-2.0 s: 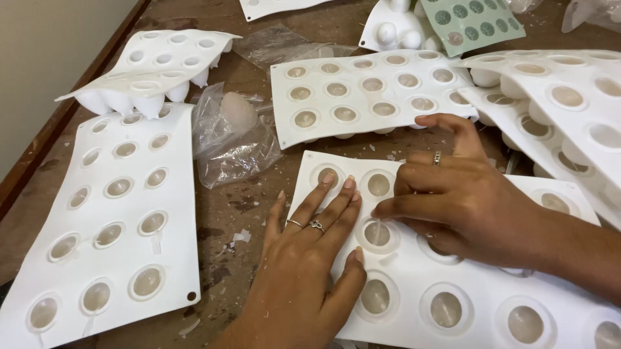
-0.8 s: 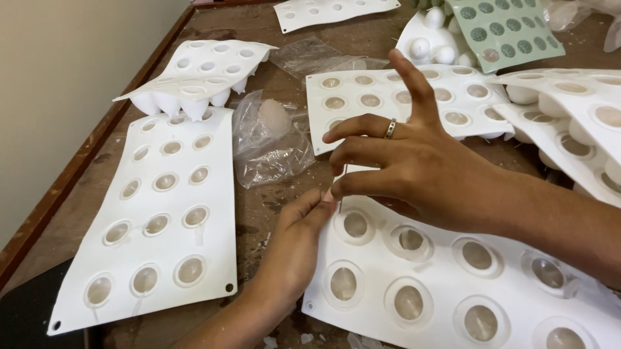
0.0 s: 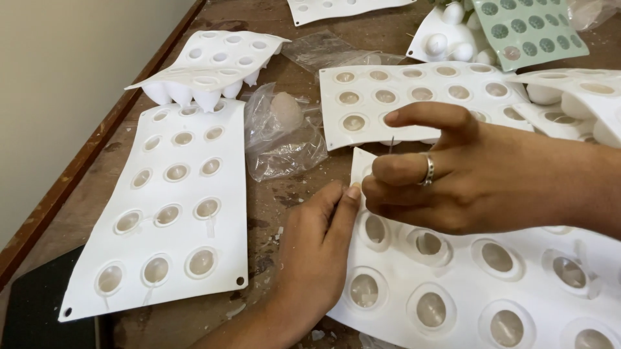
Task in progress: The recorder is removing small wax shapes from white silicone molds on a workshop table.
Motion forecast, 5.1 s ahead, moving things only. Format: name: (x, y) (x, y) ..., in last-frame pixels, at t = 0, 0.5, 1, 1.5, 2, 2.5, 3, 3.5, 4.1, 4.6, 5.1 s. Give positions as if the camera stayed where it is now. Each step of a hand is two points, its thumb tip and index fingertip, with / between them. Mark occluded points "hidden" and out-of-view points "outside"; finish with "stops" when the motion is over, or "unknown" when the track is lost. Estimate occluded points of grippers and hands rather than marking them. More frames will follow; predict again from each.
white silicone mold with round cavities: (475, 271) (474, 268) (470, 265) (481, 264) (490, 267) (489, 269) (477, 273) (471, 276) (481, 271) (499, 282) (504, 288)
thin metal needle: (391, 147) hidden hidden hidden hidden hidden hidden (371, 238) (406, 161) (408, 171) (429, 210)
left hand: (354, 189)/(352, 218) (360, 196)/(344, 217) (358, 201)/(357, 209) (364, 215)/(356, 212) (371, 217)/(361, 214) (365, 199)/(349, 213) (358, 203)/(348, 211) (354, 190)/(352, 216) (375, 197)/(352, 215) (355, 229)/(345, 242) (406, 233)/(382, 189)
right hand: (410, 213)/(375, 205) (410, 206)/(393, 204) (415, 219)/(397, 218) (432, 219)/(399, 213) (427, 217)/(403, 212) (435, 232)/(411, 219) (423, 250)/(397, 238) (413, 256)/(389, 242) (436, 172)/(428, 159) (435, 182)/(422, 169) (458, 218)/(437, 198)

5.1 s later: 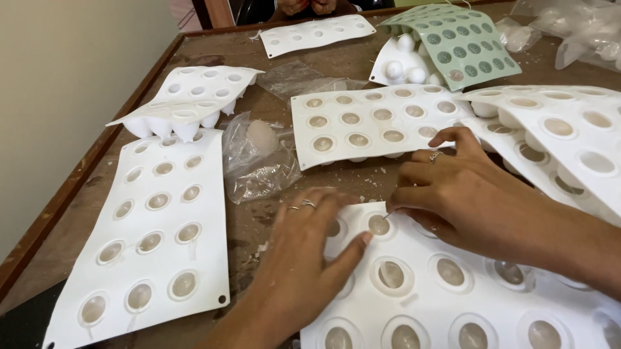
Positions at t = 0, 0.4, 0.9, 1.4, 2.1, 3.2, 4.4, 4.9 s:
white silicone mold with round cavities: (451, 281) (447, 277) (435, 266) (435, 260) (443, 262) (443, 265) (438, 271) (428, 274)
thin metal needle: (386, 217) (372, 205) (384, 209) (384, 206) (373, 204) (375, 207) (364, 231) (374, 217)
left hand: (364, 239)/(342, 202) (375, 257)/(354, 209) (375, 256)/(345, 214) (374, 249)/(351, 209) (376, 254)/(358, 218) (378, 248)/(360, 209) (380, 260)/(343, 212) (360, 223)/(350, 241)
right hand: (411, 223)/(392, 207) (411, 212)/(390, 201) (417, 211)/(398, 205) (417, 220)/(397, 207) (393, 214)/(387, 210) (415, 201)/(391, 197) (398, 220)/(370, 224) (412, 211)/(381, 204)

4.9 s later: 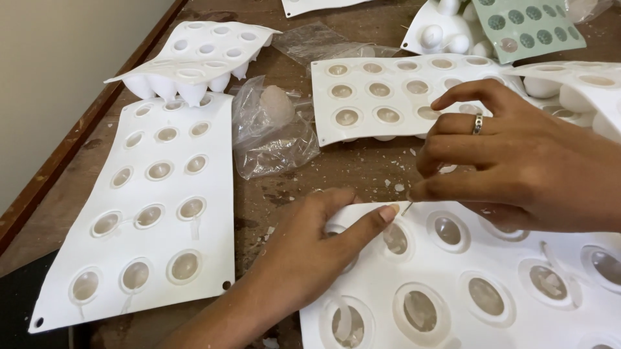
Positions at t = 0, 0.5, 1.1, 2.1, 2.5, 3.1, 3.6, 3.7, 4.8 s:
white silicone mold with round cavities: (475, 286) (487, 288) (481, 286) (486, 291) (485, 292) (482, 294) (477, 287) (476, 287) (484, 300)
thin metal needle: (407, 207) (409, 213) hidden hidden hidden hidden (397, 245) (397, 246) hidden
left hand: (391, 215)/(374, 234) (396, 209)/(388, 231) (388, 207)/(362, 234) (390, 213)/(357, 233) (391, 215)/(361, 231) (384, 212)/(359, 228) (376, 205)/(361, 225) (374, 203)/(359, 224) (373, 217)/(344, 237)
right hand: (456, 204)/(418, 193) (446, 198)/(422, 197) (430, 215)/(428, 204) (451, 230)/(426, 225) (446, 237)/(430, 209) (441, 248)/(413, 237) (440, 267)/(413, 252) (435, 267)/(415, 255) (460, 195)/(445, 176)

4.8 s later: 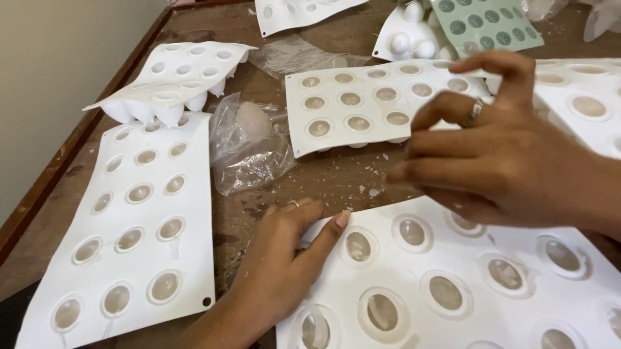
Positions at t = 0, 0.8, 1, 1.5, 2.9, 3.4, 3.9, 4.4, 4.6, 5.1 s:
white silicone mold with round cavities: (446, 289) (471, 314) (463, 309) (452, 297) (462, 295) (460, 294) (457, 290) (450, 288) stops
thin metal needle: hidden (423, 239) (420, 240) hidden (406, 214) hidden hidden hidden hidden (400, 214)
left hand: (342, 220)/(319, 241) (415, 267)/(388, 207) (412, 268)/(386, 213) (408, 262)/(387, 217) (411, 269)/(391, 210) (409, 267)/(385, 217) (414, 270)/(387, 214) (410, 268)/(387, 220) (409, 268)/(387, 224) (408, 263)/(386, 215)
right hand: (416, 193)/(400, 177) (461, 250)/(439, 238) (458, 252)/(438, 238) (433, 257)/(416, 225) (440, 205)/(428, 208) (419, 205)/(415, 202) (453, 212)/(417, 209) (415, 211)/(407, 222) (406, 208)/(400, 220) (420, 202)/(402, 208)

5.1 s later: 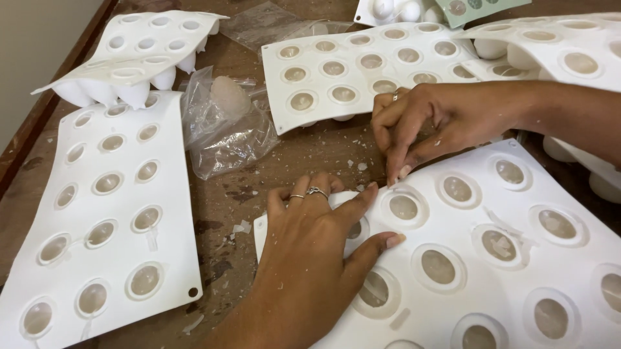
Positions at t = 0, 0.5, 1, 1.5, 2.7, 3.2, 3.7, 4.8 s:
white silicone mold with round cavities: (438, 264) (451, 266) (519, 275) (520, 281) (503, 271) (505, 275) (507, 277) (512, 280)
thin metal needle: (386, 190) (449, 147) (492, 177) hidden hidden hidden hidden hidden
left hand: (395, 243)/(371, 192) (389, 243)/(373, 188) (421, 226)/(413, 168) (509, 229)/(475, 178) (518, 232)/(450, 208) (520, 238)/(457, 184) (469, 185)/(452, 207) (467, 191)/(441, 222)
right hand: (407, 176)/(388, 184) (501, 161)/(475, 138) (530, 187)/(509, 164) (546, 175)/(507, 164) (515, 177)/(487, 173) (527, 182)/(498, 178) (520, 183)/(490, 179) (520, 187)/(494, 191)

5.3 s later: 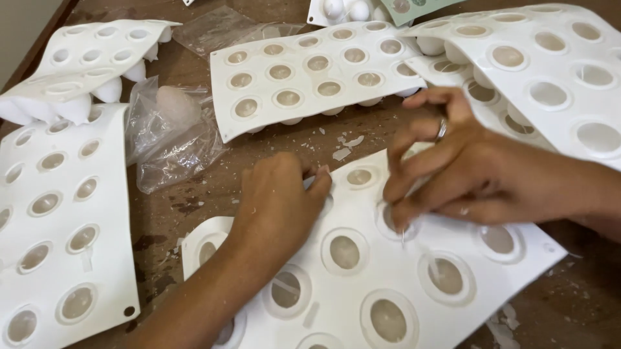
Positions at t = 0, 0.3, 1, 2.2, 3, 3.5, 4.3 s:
white silicone mold with round cavities: (369, 264) (381, 265) stops
thin metal needle: (403, 236) hidden hidden (419, 201) (405, 215) (409, 194) (417, 204)
left hand: (328, 173)/(313, 198) (353, 177)/(345, 210) (383, 195)/(357, 194) (395, 230)/(374, 184) (391, 239)/(369, 189) (395, 233)/(371, 188) (400, 233)/(380, 193)
right hand: (423, 224)/(400, 231) (420, 176)/(391, 174) (426, 185)/(399, 172) (461, 199)/(437, 194) (438, 233)/(432, 208) (445, 227)/(444, 204) (443, 224)/(443, 208)

